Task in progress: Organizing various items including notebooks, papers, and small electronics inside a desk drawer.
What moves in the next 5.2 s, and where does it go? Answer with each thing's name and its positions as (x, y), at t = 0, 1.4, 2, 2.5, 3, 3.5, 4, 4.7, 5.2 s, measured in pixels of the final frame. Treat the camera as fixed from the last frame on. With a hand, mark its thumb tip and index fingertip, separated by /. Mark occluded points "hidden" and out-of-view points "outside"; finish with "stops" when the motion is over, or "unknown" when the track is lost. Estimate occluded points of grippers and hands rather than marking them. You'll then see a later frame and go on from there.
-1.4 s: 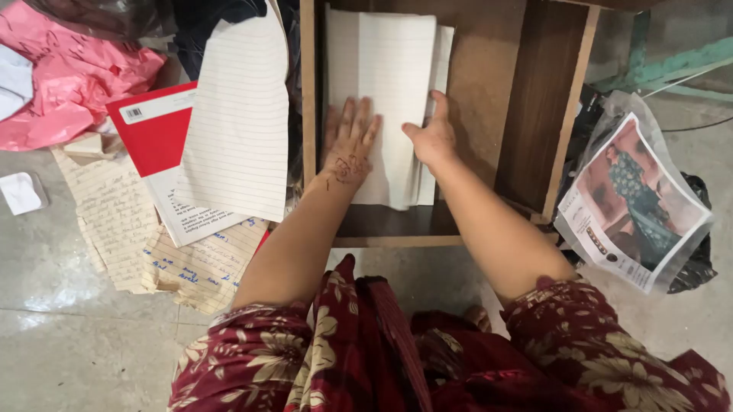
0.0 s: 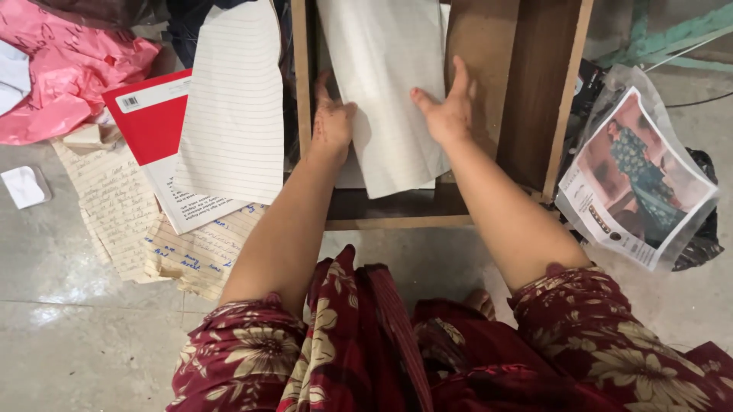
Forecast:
stack of white lined pages: (387, 92) (403, 87) (409, 91) (410, 96) (410, 96) hidden hidden hidden hidden
loose white lined sheet: (233, 109) (233, 109) (282, 84) (299, 26) (449, 92) (412, 98) (401, 92) (407, 110) (407, 110)
red and white book: (164, 151) (164, 151) (164, 151) (164, 151) (164, 151) (164, 151) (164, 151) (164, 151) (264, 111)
left hand: (349, 123)/(351, 102) (377, 133)/(376, 112) (333, 131)/(294, 94) (326, 85)/(316, 31) (375, 119)/(378, 70) (384, 155)/(391, 120) (357, 177)/(383, 137) (228, 101)/(193, 73) (244, 82)/(219, 53)
right hand: (413, 92)/(460, 55) (384, 145)/(389, 98) (369, 127)/(378, 88) (375, 98)/(394, 62) (482, 57)/(497, 19) (449, 81)/(486, 33) (378, 139)/(379, 96) (383, 101)/(388, 68) (368, 97)/(374, 66)

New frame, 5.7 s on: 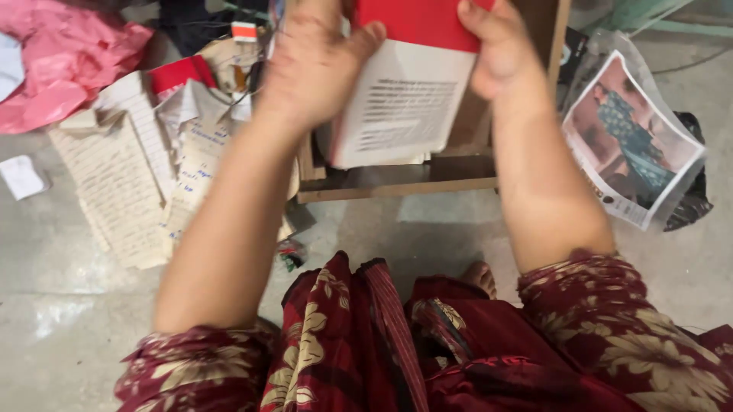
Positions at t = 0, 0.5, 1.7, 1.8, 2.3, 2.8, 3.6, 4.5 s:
red and white book: (410, 63) (459, 60) (463, 102) stops
yellowed sheet with blue handwriting: (200, 177) (200, 177) (200, 177) (225, 193) (228, 195) (341, 107) (385, 86) (410, 76)
red Rizwan register: (183, 78) (183, 78) (183, 78) (183, 78) (183, 78) (183, 78) (216, 143) (130, 147)
left hand: (377, 27)/outside (414, 81)/(402, 47) (242, 137)/(235, 118) (229, 175)/(226, 154) (246, 166)/(232, 139) (324, 73)/(285, 25) (259, 146)/(223, 100) (128, 133)/(129, 49)
right hand: (472, 6)/outside (492, 46)/(525, 8) (304, 126)/(285, 107) (322, 173)/(268, 154) (296, 158)/(263, 148) outside/(382, 1) (401, 74)/(434, 28) (312, 110)/(313, 81)

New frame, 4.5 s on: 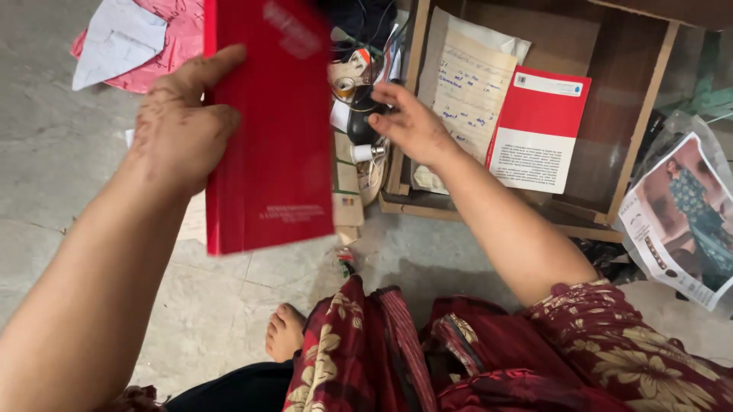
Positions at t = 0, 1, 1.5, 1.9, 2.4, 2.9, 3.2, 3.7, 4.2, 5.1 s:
red Rizwan register: (270, 120) (452, 85) (455, 100) stops
green and white patterned notebook: hidden (295, 138) (295, 138) (334, 148) (335, 108) (335, 132) (358, 107) (392, 110) (393, 108) (407, 117)
left hand: (228, 120)/(240, 50) (418, 121)/(416, 99) (404, 129)/(409, 118) (334, 150)/(302, 135) (323, 75)/(325, 63) (302, 63)/(350, 41) (294, 53)/(320, 40) (376, 94)/(325, 51) (344, 100)/(342, 109) (289, 117)/(291, 109)
right hand: (373, 120)/(375, 95) (449, 110)/(489, 76) (424, 103)/(438, 74) (361, 148)/(359, 132) (372, 106)/(381, 86) (436, 91)/(412, 61) (431, 92)/(420, 73) (443, 99)/(449, 77) (441, 101)/(451, 72) (467, 106)/(468, 78)

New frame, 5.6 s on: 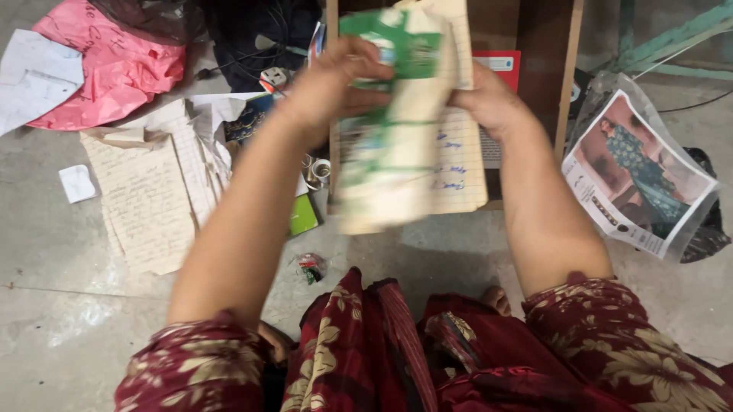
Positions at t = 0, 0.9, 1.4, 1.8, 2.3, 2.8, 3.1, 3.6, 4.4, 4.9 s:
green and white patterned notebook: (401, 114) (418, 96) (390, 106) (388, 107) (419, 100) stops
blue booklet with Urdu title: (250, 124) (250, 124) (250, 124) (250, 124) (250, 124) (250, 124) (223, 125) (201, 134) (352, 106) (461, 104)
left hand: (370, 68)/(372, 57) (419, 172)/(413, 118) (364, 164)/(370, 126) (364, 165)/(361, 128) (325, 131)/(321, 100) (290, 177)/(289, 149) (298, 189)/(289, 152) (315, 211)/(289, 147) (348, 113)/(306, 74) (412, 136)/(412, 107)
right hand: (438, 98)/(435, 70) (449, 71)/(461, 45) (396, 144)/(417, 90) (376, 186)/(372, 123) (341, 123)/(337, 111) (298, 160)/(304, 153) (295, 153)/(330, 130) (294, 147)/(314, 114) (405, 87)/(411, 80) (480, 105)/(487, 88)

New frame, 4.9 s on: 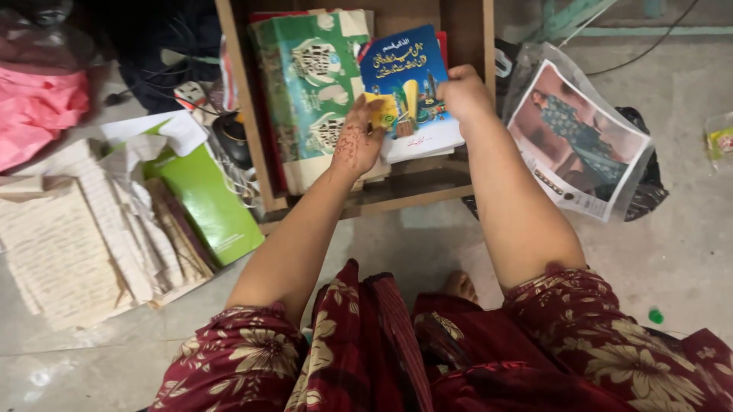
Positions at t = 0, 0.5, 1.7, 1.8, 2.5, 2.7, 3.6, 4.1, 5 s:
blue booklet with Urdu title: (409, 94) (396, 100) (452, 107) (452, 107) (452, 107) (452, 107) hidden hidden hidden
tattered old beige book: (181, 231) (181, 231) (224, 182) (221, 182) (137, 164) (176, 213) (428, 126) (440, 145) (440, 145)
lime green Rizwan register: (204, 195) (204, 195) (204, 195) (204, 195) (204, 195) (204, 195) (204, 195) (204, 195) (252, 179)
left hand: (378, 130)/(375, 100) (382, 140)/(386, 118) (242, 188)/(229, 156) (240, 184)/(231, 153) (181, 108)/(226, 94) (170, 97)/(253, 62) (401, 167)/(398, 155) (333, 108)/(341, 95) (237, 181)/(208, 185)
right hand: (441, 92)/(447, 74) (394, 133)/(384, 113) (261, 187)/(269, 170) (254, 188)/(266, 173) (286, 133)/(286, 105) (355, 132)/(344, 116) (469, 121)/(460, 113) (339, 109)/(329, 87) (289, 183)/(320, 152)

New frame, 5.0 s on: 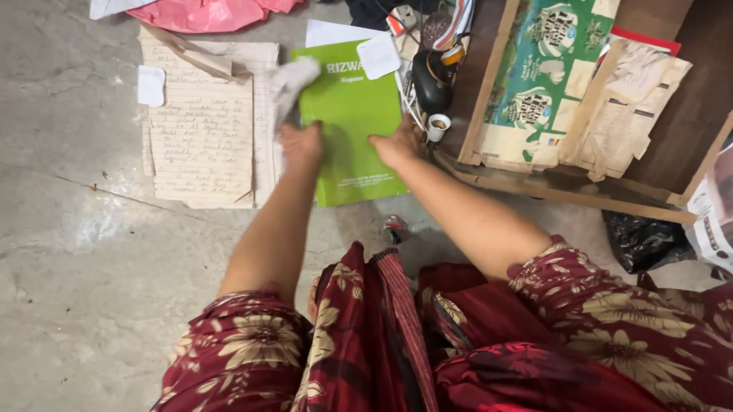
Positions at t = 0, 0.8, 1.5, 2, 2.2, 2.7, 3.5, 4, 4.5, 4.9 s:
lime green Rizwan register: (353, 124) (610, 241) (542, 92) (540, 93) (598, 62) stops
colorful Gohar notebook: hidden (331, 157) (331, 157) (331, 157) (331, 157) (344, 153) (491, 93) (486, 103) (535, 116) (535, 116)
left hand: (315, 125)/(284, 124) (432, 49)/(411, 42) (445, 130)/(448, 87) (444, 139)/(448, 125) (408, 115)/(421, 84) (326, 128)/(288, 110) (428, 15)/outside (438, 131)/(436, 100) (388, 97)/(383, 57) (337, 135)/(286, 118)
right hand: (369, 138)/(407, 112) (503, 21)/(458, 9) (509, 99)/(526, 64) (471, 93)/(507, 61) (446, 86)/(472, 43) (353, 154)/(382, 126) outside/(530, 11) (486, 102)/(506, 64) (436, 85)/(439, 63) (414, 122)/(416, 104)

